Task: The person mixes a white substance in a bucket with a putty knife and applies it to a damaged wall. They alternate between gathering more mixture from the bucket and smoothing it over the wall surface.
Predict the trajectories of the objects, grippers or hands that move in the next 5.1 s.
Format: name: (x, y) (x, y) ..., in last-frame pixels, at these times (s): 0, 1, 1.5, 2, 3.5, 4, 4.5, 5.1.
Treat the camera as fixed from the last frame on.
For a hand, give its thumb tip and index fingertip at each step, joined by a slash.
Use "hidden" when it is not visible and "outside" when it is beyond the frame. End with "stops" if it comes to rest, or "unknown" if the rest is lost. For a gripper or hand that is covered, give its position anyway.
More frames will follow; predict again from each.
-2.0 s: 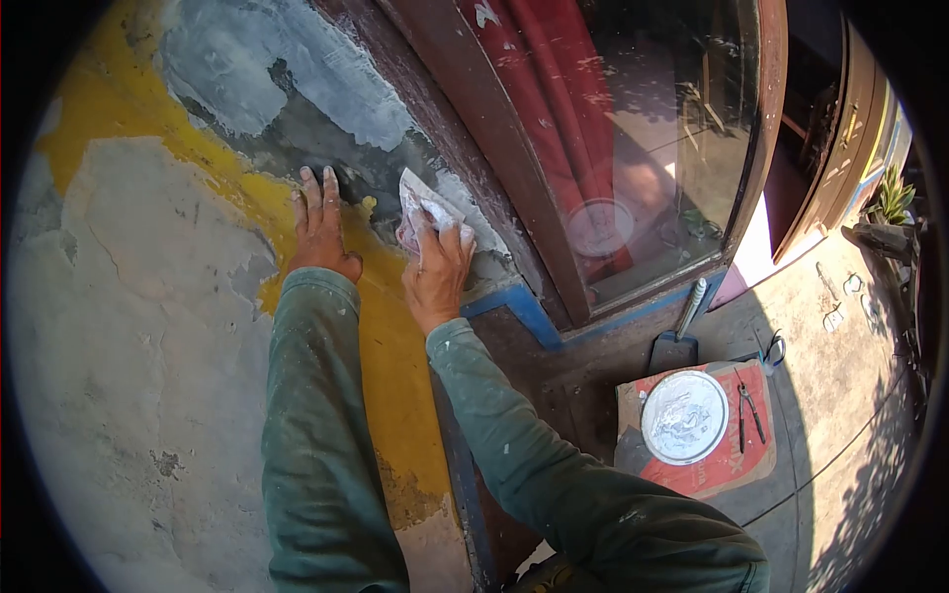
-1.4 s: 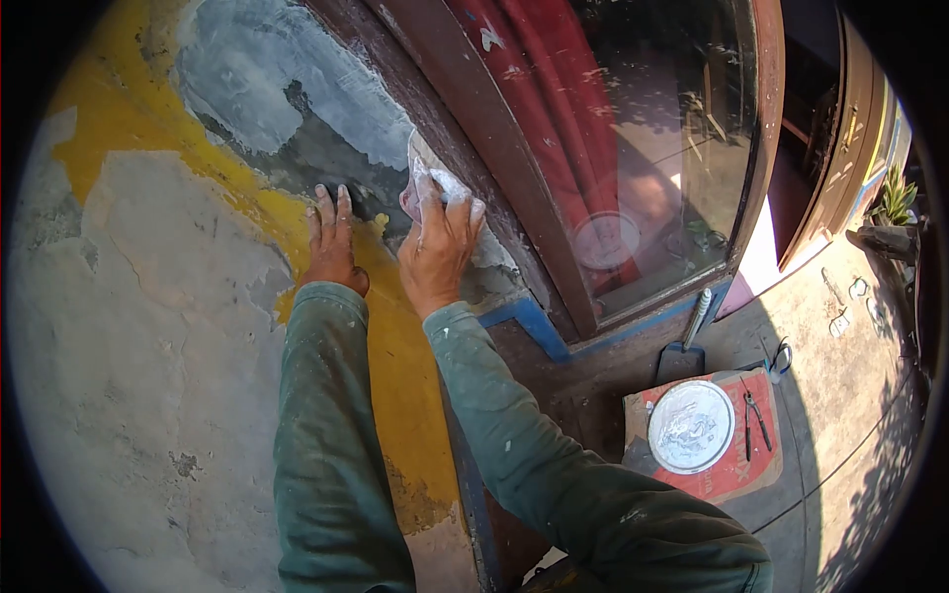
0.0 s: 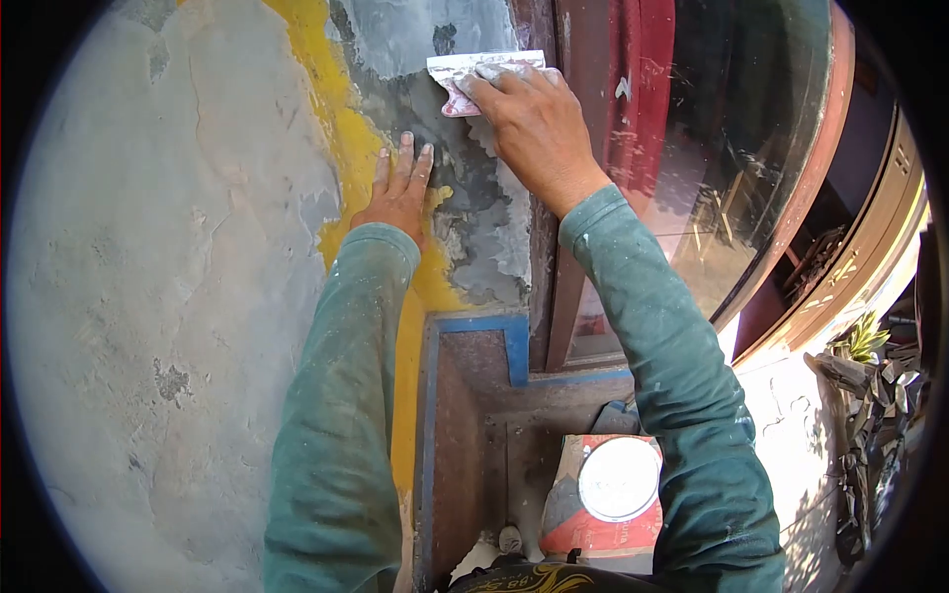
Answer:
red putty scraper smeared with white: (483, 80) (492, 305) (503, 312) (510, 308) (517, 291) (483, 307) (513, 317) (512, 292)
right hand: (490, 105)/(474, 87) (491, 329)/(491, 301) (501, 339)/(503, 309) (511, 336)/(511, 308) (496, 299)/(522, 287) (466, 324)/(493, 304) (500, 330)/(520, 311) (501, 305)/(523, 287)

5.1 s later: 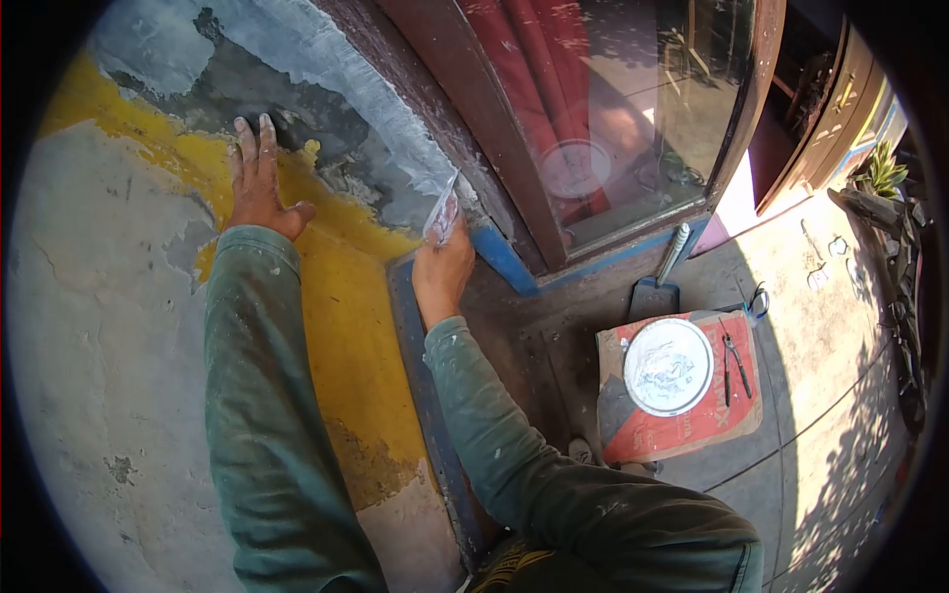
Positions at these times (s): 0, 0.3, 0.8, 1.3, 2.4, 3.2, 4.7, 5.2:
red putty scraper smeared with white: (443, 212) (461, 221) (471, 254) (460, 242) (406, 208) (690, 382) (667, 361) (471, 260)
right hand: (436, 232)/(455, 202) (452, 244)/(467, 217) (470, 264)/(474, 244) (456, 247)/(462, 232) (408, 232)/(424, 208) (696, 393)/(690, 387) (680, 368)/(676, 355) (475, 271)/(474, 255)

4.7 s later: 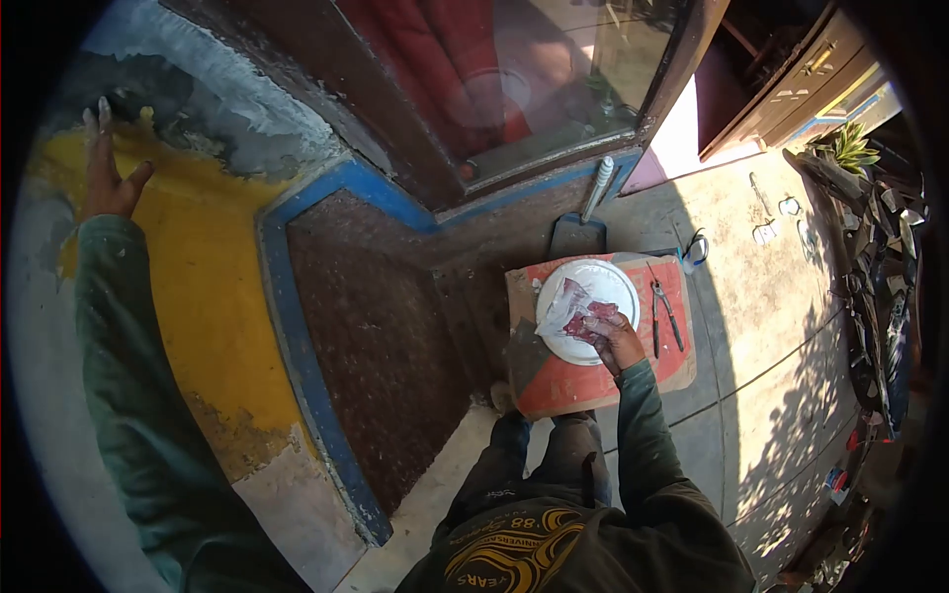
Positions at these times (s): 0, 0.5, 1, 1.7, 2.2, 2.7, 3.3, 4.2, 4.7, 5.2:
red putty scraper smeared with white: (572, 311) (323, 202) (322, 179) (320, 183) (275, 174) (309, 151) (280, 162) (302, 177) (292, 171) (307, 144)
right hand: (588, 320)/(584, 305) (326, 214)/(327, 196) (319, 185)/(331, 166) (313, 193)/(329, 176) (279, 194)/(292, 171) (292, 185)/(307, 145) (269, 199)/(283, 151) (288, 185)/(311, 161) (273, 181)/(303, 154) (284, 175)/(309, 137)

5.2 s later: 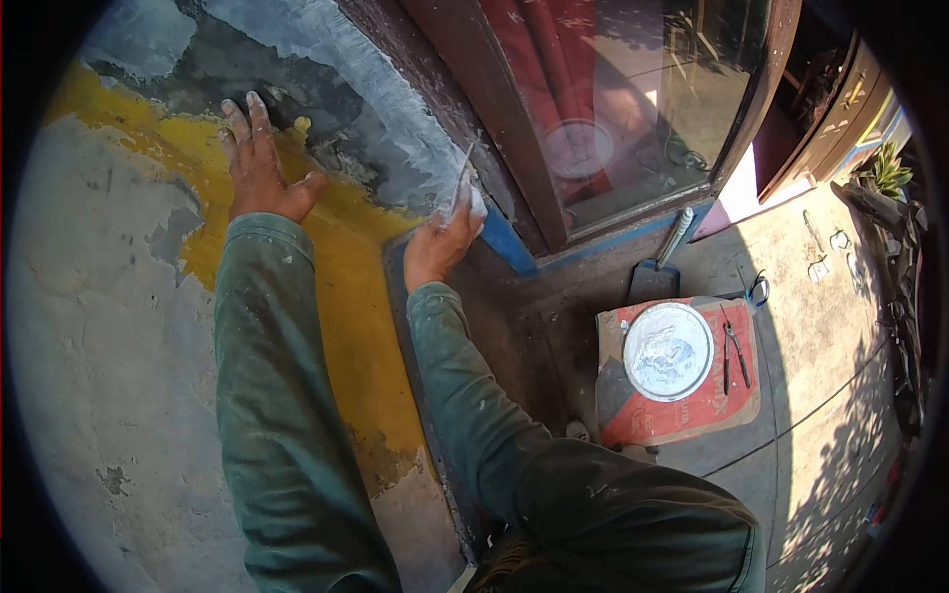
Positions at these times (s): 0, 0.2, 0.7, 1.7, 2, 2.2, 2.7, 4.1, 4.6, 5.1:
red putty scraper smeared with white: (466, 187) (398, 203) (476, 198) (465, 190) (461, 200) (448, 194) (428, 211) (635, 302) (733, 349) (723, 360)
right hand: (440, 212)/(468, 180) (398, 231)/(412, 191) (460, 232)/(473, 193) (445, 225)/(464, 186) (440, 234)/(452, 195) (436, 230)/(450, 190) (417, 237)/(427, 201) (646, 309)/(638, 309) (744, 354)/(740, 352) (733, 361)/(729, 358)

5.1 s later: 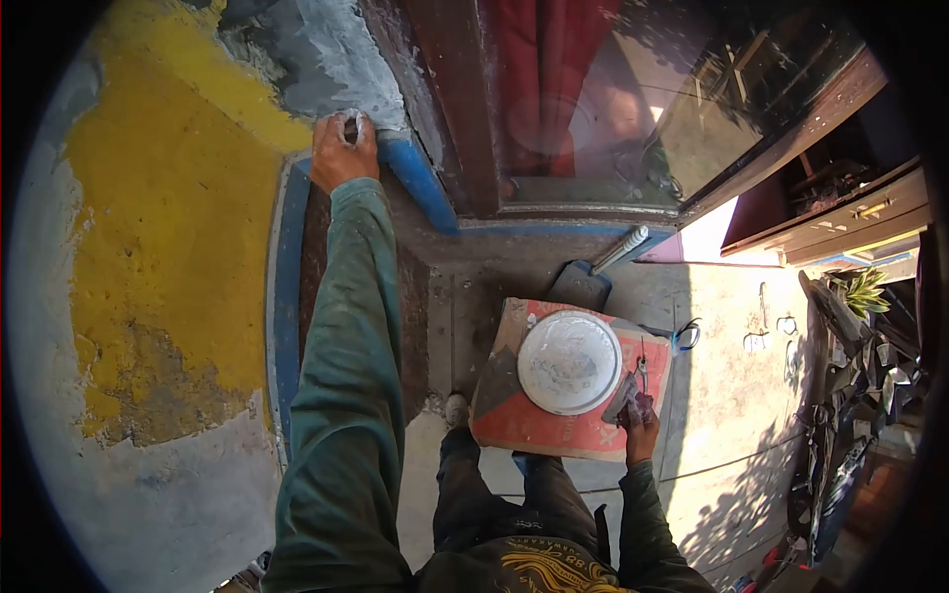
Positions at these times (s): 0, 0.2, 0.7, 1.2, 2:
red putty scraper smeared with white: (624, 399) (610, 402) (601, 374) (585, 353) (594, 383)
left hand: (366, 115)/(348, 116) (368, 114)/(346, 114) (364, 228)/(358, 235) (518, 411)/(509, 403) (529, 397)/(522, 398)
right hand: (634, 405)/(631, 399) (616, 407)/(615, 397) (605, 388)/(601, 374) (592, 370)/(582, 363) (598, 391)/(590, 387)

